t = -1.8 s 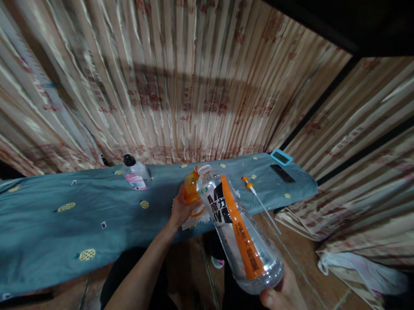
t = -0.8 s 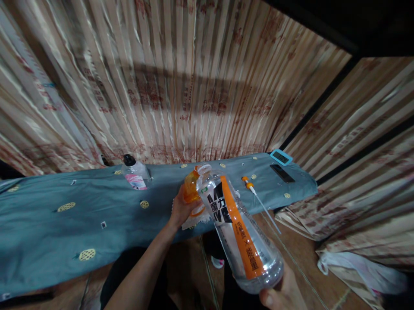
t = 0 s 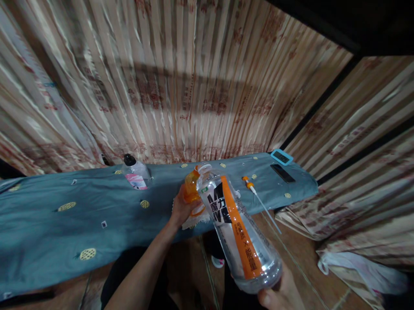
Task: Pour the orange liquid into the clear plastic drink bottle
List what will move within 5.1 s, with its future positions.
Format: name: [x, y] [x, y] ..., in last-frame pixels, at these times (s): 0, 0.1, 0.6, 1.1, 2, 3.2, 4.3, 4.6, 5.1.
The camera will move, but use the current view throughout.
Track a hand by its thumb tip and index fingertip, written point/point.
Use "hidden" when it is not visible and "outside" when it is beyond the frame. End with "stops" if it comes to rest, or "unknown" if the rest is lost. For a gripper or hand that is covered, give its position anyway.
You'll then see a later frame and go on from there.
right hand: [267, 301]/[249, 234] [266, 302]/[249, 233] [263, 301]/[246, 232] [270, 307]/[247, 229] [260, 307]/[247, 232] [261, 305]/[243, 232] [262, 305]/[246, 233] stops

